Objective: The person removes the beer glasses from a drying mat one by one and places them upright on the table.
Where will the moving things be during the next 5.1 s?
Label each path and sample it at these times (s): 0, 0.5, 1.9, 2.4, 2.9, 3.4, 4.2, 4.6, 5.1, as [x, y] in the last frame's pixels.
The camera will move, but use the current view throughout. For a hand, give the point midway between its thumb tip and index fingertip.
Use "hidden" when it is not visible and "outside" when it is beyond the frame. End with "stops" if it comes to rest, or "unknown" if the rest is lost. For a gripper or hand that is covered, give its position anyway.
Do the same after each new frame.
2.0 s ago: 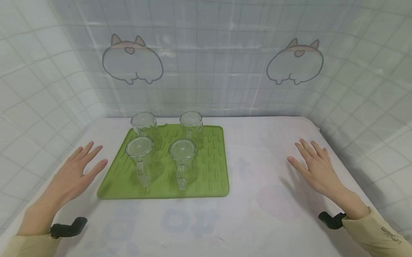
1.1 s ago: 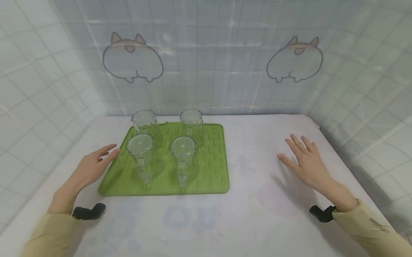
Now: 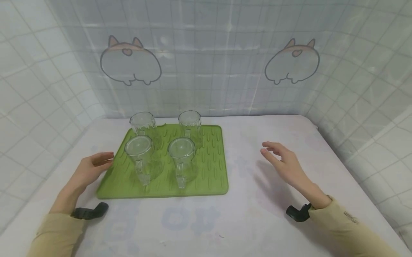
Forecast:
right hand: [258, 148] [231, 156] [189, 170] [179, 174] [172, 175] [168, 175] [168, 176] [169, 178] [172, 177]

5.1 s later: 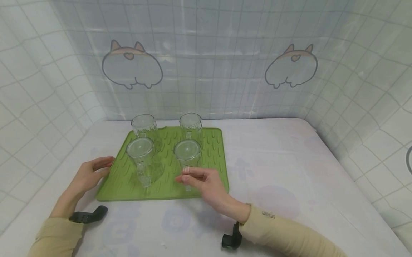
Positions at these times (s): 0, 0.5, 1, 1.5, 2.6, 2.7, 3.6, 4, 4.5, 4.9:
clear glass beer mug: [189, 161] [193, 160] [199, 158] [208, 156] [220, 154] [220, 154] stops
left hand: [104, 163] [104, 163] [104, 162] [104, 162] [104, 162] [105, 162] [103, 140] [112, 137] [135, 136] [154, 141]
right hand: [173, 178] [179, 176] [185, 175] [193, 174] [205, 172] stops

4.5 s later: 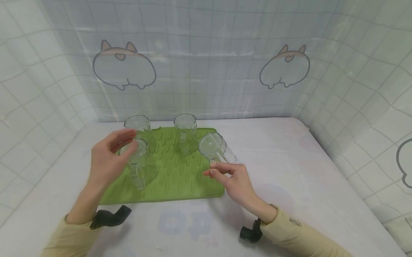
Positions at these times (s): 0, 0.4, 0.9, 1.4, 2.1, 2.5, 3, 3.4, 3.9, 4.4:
left hand: [128, 138] [148, 143] [173, 149] [189, 152] [197, 151] [198, 152] [197, 153] [196, 153] [195, 152] [193, 149]
right hand: [202, 171] [202, 171] [202, 172] [201, 173] [200, 177] [199, 179] [197, 180] [197, 181] [197, 180] [198, 178]

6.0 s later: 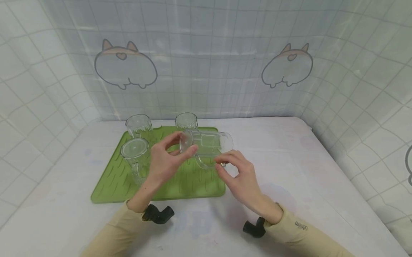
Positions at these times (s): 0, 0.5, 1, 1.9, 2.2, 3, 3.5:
left hand: [185, 142] [181, 139] [180, 138] [177, 137] [178, 137] [184, 144] [189, 151]
right hand: [209, 164] [213, 160] [215, 157] [217, 156] [217, 159] [224, 154] [228, 151]

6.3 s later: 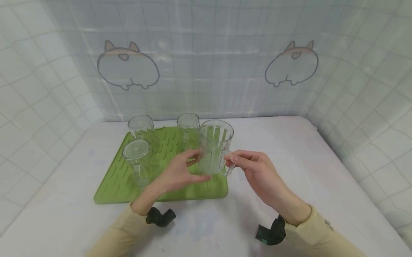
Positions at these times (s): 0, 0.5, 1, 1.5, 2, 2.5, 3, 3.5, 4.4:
clear glass beer mug: [214, 148] [218, 147] [228, 146] [236, 143] [243, 139] [250, 136] [255, 132] [260, 131] [266, 131]
left hand: [201, 166] [182, 151] [129, 129] [94, 133] [95, 151] [95, 157] [97, 158] [101, 161] [101, 161]
right hand: [223, 160] [225, 159] [233, 157] [240, 155] [247, 150] [252, 145] [257, 142] [261, 139] [267, 136]

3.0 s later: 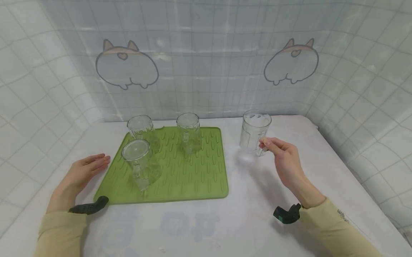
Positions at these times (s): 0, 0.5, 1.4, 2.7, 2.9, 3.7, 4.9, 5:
clear glass beer mug: [255, 131] [260, 129] [266, 129] [282, 128] [282, 128] stops
right hand: [257, 141] [261, 138] [268, 135] [284, 133] [285, 133] [289, 132] stops

